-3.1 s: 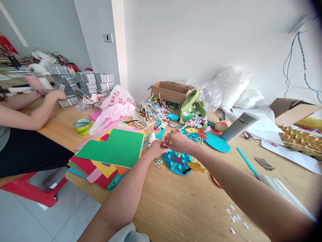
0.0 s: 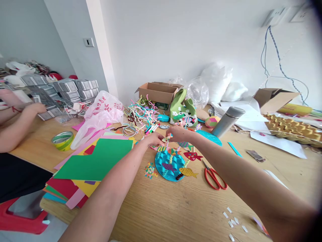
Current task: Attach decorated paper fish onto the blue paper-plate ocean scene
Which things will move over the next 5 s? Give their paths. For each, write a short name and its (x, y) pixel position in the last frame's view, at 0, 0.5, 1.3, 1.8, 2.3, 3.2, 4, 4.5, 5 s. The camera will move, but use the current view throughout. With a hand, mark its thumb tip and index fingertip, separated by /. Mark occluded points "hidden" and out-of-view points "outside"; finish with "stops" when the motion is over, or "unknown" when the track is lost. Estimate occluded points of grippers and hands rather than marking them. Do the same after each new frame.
right hand: (169, 141)/(168, 139) (170, 143)/(169, 141) (171, 145)/(172, 144) (170, 146)/(172, 144) (168, 137)/(170, 137) (180, 147)/(178, 142) (180, 150)/(183, 147) (181, 150)/(183, 148) (185, 142)/(185, 137)

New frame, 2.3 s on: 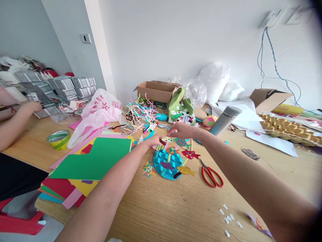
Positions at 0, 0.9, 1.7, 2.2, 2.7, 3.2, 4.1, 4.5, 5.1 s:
blue paper-plate ocean scene with fish: (168, 163) (168, 163) (168, 163) (168, 163) (168, 163) (168, 162) (168, 191) (163, 218) (163, 221)
left hand: (166, 149)/(167, 146) (167, 148)/(170, 142) (163, 145)/(170, 138) (155, 134)/(158, 122) (142, 151)/(147, 135) (146, 169)/(151, 160) (140, 195)/(147, 183) (129, 227)/(138, 210) (148, 181)/(155, 172)
right hand: (167, 135)/(169, 136) (178, 146)/(176, 141) (178, 149)/(181, 146) (179, 149)/(181, 147) (183, 141)/(183, 136) (193, 177)/(187, 171) (191, 217)/(183, 198) outside/(179, 225) (203, 205)/(197, 183)

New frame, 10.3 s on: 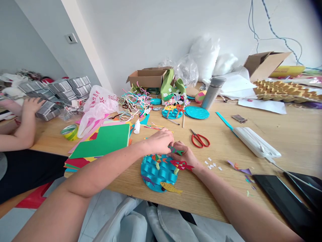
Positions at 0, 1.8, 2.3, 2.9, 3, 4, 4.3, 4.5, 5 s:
pale polka-dot paper fish: hidden (160, 140) (160, 140) (160, 140) (158, 141) (156, 143) (155, 144) stops
right hand: (167, 155)/(169, 155) (189, 148)/(172, 142) (202, 137)/(179, 135) (160, 141)/(157, 133) (161, 146)/(155, 137) (156, 146)/(151, 138) (155, 148)/(149, 139) (154, 148)/(148, 137) (153, 151)/(147, 136)

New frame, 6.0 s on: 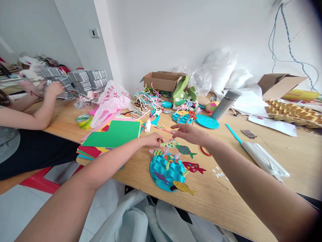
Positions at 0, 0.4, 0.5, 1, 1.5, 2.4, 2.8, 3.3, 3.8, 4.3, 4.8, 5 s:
green striped paper fish: (185, 150) (183, 149) (183, 149) (183, 151) (185, 150) (188, 154) (188, 154) (189, 155) (189, 155) (192, 153) (188, 151) (188, 151)
left hand: (162, 148)/(165, 147) (167, 133)/(171, 137) (173, 135)/(174, 140) (175, 140)/(176, 140) (182, 146)/(183, 143) (182, 153)/(181, 151) (182, 155)/(181, 153) (182, 158)/(180, 155) (181, 158)/(181, 153) (191, 153)/(183, 149) (181, 123)/(178, 130) (162, 128)/(166, 125)
right hand: (170, 132)/(170, 129) (182, 149)/(180, 142) (183, 153)/(179, 148) (182, 156)/(179, 154) (193, 141)/(184, 148) (181, 159)/(179, 158) (181, 158)/(181, 160) (180, 156)/(179, 160) (183, 156)/(178, 153) (187, 151)/(183, 149) (190, 147)/(186, 145) (195, 145)/(190, 144)

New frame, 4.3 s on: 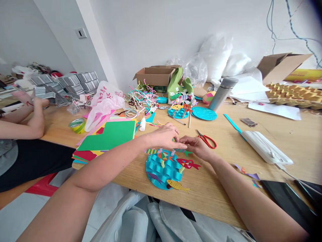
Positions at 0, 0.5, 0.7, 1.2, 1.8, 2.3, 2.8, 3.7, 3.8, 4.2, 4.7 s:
blue paper-plate ocean scene with fish: (164, 170) (164, 170) (164, 170) (164, 170) (164, 171) (166, 166) (171, 157) (198, 121) (202, 121) (209, 119) (215, 122)
green striped paper fish: (182, 150) (173, 150) stops
left hand: (184, 149)/(177, 145) (169, 119)/(168, 127) (148, 127)/(154, 123) (144, 182)/(144, 161) (147, 182)/(145, 157) (150, 175)/(145, 152) (157, 168)/(150, 144) (161, 133)/(157, 122) (163, 132)/(161, 121) (167, 123)/(170, 122) (170, 120)/(175, 120)
right hand: (181, 147)/(177, 145) (184, 142)/(181, 141) (189, 140)/(185, 139) (193, 179)/(187, 176) (186, 179)/(178, 174) (188, 173)/(182, 167) (190, 163)/(192, 159) (216, 129)/(220, 127) (220, 127)/(223, 126) (226, 126)/(230, 125) (232, 130)/(234, 128)

